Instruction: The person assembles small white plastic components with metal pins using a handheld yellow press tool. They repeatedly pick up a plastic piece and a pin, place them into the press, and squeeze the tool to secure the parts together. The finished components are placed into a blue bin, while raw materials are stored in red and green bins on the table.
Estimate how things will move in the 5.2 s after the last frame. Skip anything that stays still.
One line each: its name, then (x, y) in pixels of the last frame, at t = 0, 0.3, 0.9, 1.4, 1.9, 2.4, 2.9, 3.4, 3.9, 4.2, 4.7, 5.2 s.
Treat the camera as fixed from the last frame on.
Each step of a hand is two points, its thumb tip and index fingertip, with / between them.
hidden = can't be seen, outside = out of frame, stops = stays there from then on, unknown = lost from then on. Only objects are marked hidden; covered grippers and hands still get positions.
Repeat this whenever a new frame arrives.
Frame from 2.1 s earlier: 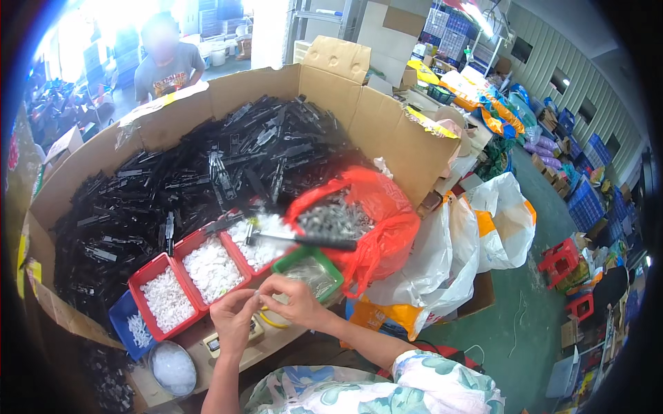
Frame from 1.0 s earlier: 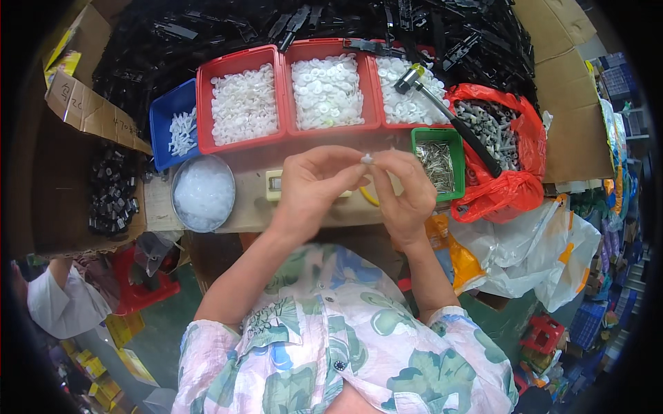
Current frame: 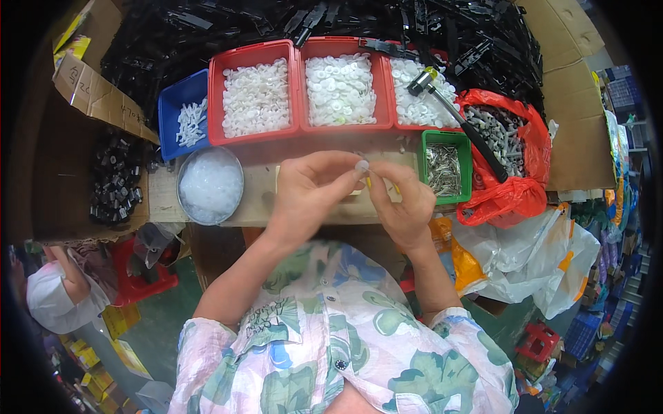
white plastic gear with pin: (363, 166) (365, 168) (349, 180) (340, 184) (329, 180) (319, 179) (314, 178) hidden hidden hidden hidden hidden
grey plastic piece: hidden hidden hidden hidden hidden hidden hidden hidden (516, 119) (517, 122) (504, 125) (494, 127)
left hand: (357, 174)/(361, 159) (352, 177)/(358, 162) (348, 198)/(348, 170) (340, 198)/(340, 175) (322, 201)/(317, 168) (316, 207)/(318, 186) (310, 205)/(318, 185) (287, 199)/(289, 177) (200, 113)/(195, 106) (208, 102)/(203, 98) (207, 104)/(202, 100) (200, 98)/(203, 89)
right hand: (370, 177)/(375, 167) (368, 180)/(371, 172) (354, 186)/(356, 175) (350, 191)/(350, 182) (340, 184)/(341, 178) (327, 182)/(327, 177) (398, 162)/(398, 149) (492, 131)/(493, 120) (525, 118)/(525, 110) (525, 124)/(523, 115) (512, 127)/(510, 116) (502, 127)/(501, 116)

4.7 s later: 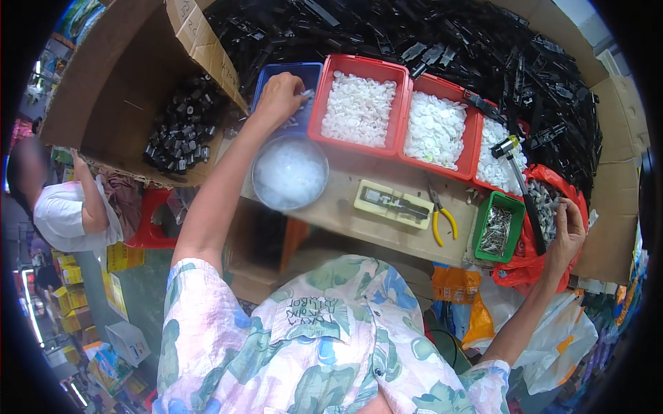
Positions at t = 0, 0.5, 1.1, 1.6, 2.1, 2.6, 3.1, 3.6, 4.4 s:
grey plastic piece: (556, 205) (547, 204) (534, 214) (520, 214) (492, 224) (417, 215) (421, 212) (434, 211) (425, 203)
white plastic lever: (305, 94) (303, 84) (289, 119) (288, 139) (300, 150) (366, 181) (385, 196) (402, 206) (405, 205)
left hand: (303, 94)/(299, 88) (303, 87)/(307, 79) (283, 123)/(283, 116) (282, 143)/(282, 135) (293, 153)/(290, 143) (357, 185)/(357, 171) (377, 197)/(376, 183) (390, 205)/(385, 199) (398, 210)/(401, 200)
right hand: (562, 208)/(563, 198) (555, 207)/(557, 196) (543, 215)/(545, 207) (530, 215)/(532, 208) (499, 213)/(496, 202) (409, 214)/(409, 205) (420, 211)/(416, 210) (425, 213)/(421, 214) (422, 211)/(426, 212)

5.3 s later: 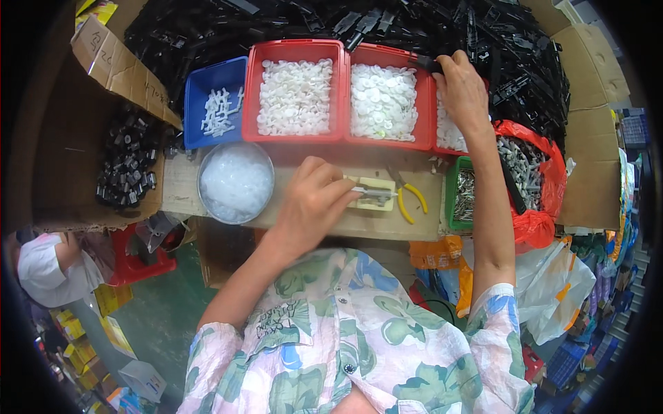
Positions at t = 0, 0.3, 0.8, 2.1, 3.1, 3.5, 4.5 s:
small mallet with black handle: (506, 171) (506, 171) (506, 171) (459, 183) (433, 223) (434, 230) (387, 212)
white plastic lever: (359, 190) (338, 189) hidden hidden hidden hidden hidden
black plastic cover strip: (433, 65) (390, 128) (339, 190) (358, 191) (356, 191) (351, 190) (342, 186)
black plastic housing strip: (368, 195) (368, 195) (368, 195) (361, 197) (356, 197) (351, 196) (343, 195)
left hand: (351, 195)/(349, 185) (320, 190)/(318, 181) (299, 188)/(297, 180) (345, 204)/(353, 188) (346, 206)/(355, 189) (350, 219)/(360, 196) (341, 219)/(345, 208)
right hand: (437, 74)/(443, 64) (398, 145)/(403, 124) (361, 200)/(357, 189) (454, 182)/(457, 170) (414, 225)/(418, 197) (408, 223)/(413, 193) (374, 208)/(372, 184)

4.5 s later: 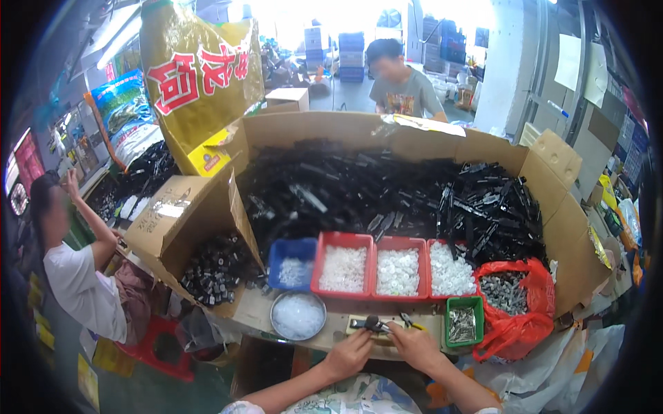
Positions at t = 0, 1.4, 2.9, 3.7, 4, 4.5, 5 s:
small mallet with black handle: (399, 337) (475, 284) stops
yellow-handled pliers: (410, 323) (411, 327) (400, 357) (411, 327) (406, 321) stops
black plastic cover strip: (370, 325) (369, 326) (360, 358) hidden hidden hidden hidden
black plastic housing strip: (370, 326) (368, 327) (360, 359) hidden hidden hidden hidden
black plastic housing strip: hidden hidden hidden hidden hidden (317, 203) (360, 266)
small black and silver roller: hidden hidden hidden hidden hidden (255, 296) (276, 300)
left hand: (368, 350)/(371, 341) (375, 336)/(377, 319) (370, 351)/(374, 367) (254, 307)/(252, 303) (266, 293)/(264, 283) (256, 302)/(255, 294) (277, 306)/(277, 293)
right hand: (390, 337)/(389, 322) (415, 345)/(422, 336) (406, 364)/(403, 357) (417, 340)/(421, 326) (408, 312)/(409, 302) (330, 221)/(331, 218) (373, 274)/(371, 268)

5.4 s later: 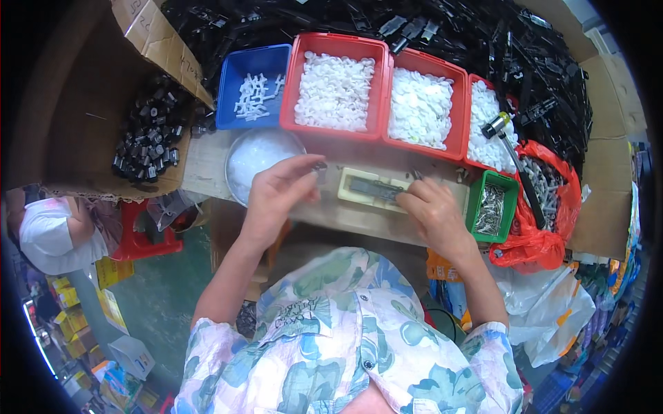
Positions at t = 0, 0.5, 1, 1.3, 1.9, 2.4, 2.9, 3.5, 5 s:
small black and silver roller: (319, 168) (342, 183) (358, 187) stops
small white plastic gear: hidden hidden hidden hidden hidden hidden (320, 102) (391, 162) (400, 184)
short metal pin: hidden hidden hidden hidden hidden hidden (491, 206) (415, 176) (403, 186)
left hand: (311, 175)/(318, 157) (332, 184)/(338, 168) (348, 193)/(348, 177) (345, 184)/(339, 172) (353, 183)/(348, 173) (325, 116)/(321, 104) (312, 108)/(312, 101) (387, 165)/(390, 141) (393, 183)/(398, 167)
right hand: (413, 212)/(404, 201) (382, 208)/(386, 187) (361, 200)/(370, 184) (362, 195)/(367, 181) (373, 199)/(378, 181) (488, 213)/(492, 207) (494, 211)/(496, 206) (421, 181)/(423, 173) (409, 187)/(411, 179)

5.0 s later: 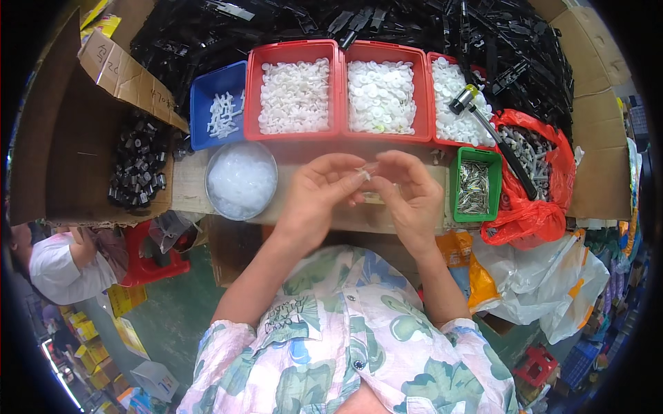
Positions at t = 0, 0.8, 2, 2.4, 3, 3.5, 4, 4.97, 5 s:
small white plastic gear: (365, 175) (354, 186) (338, 181) (337, 182) hidden hidden hidden hidden hidden
short metal pin: (368, 177) (357, 187) (340, 182) (340, 183) hidden hidden hidden hidden hidden
white plastic gear disc: hidden hidden hidden hidden hidden hidden (407, 123) (407, 179) (406, 178)
left hand: (358, 176)/(362, 159) (353, 191)/(358, 173) (339, 205)/(342, 189) (336, 201)/(339, 188) (344, 194)/(346, 179) (390, 124)/(390, 116) (404, 124)/(398, 118) (404, 179)/(403, 172) (403, 179)/(402, 172)
right hand: (374, 177)/(374, 169) (361, 188)/(364, 183) (350, 185)/(353, 179) (350, 185)/(352, 179) (451, 177)/(455, 169) (464, 185)/(467, 182) (461, 180)/(465, 179) (462, 172)/(464, 167) (464, 173)/(465, 168)

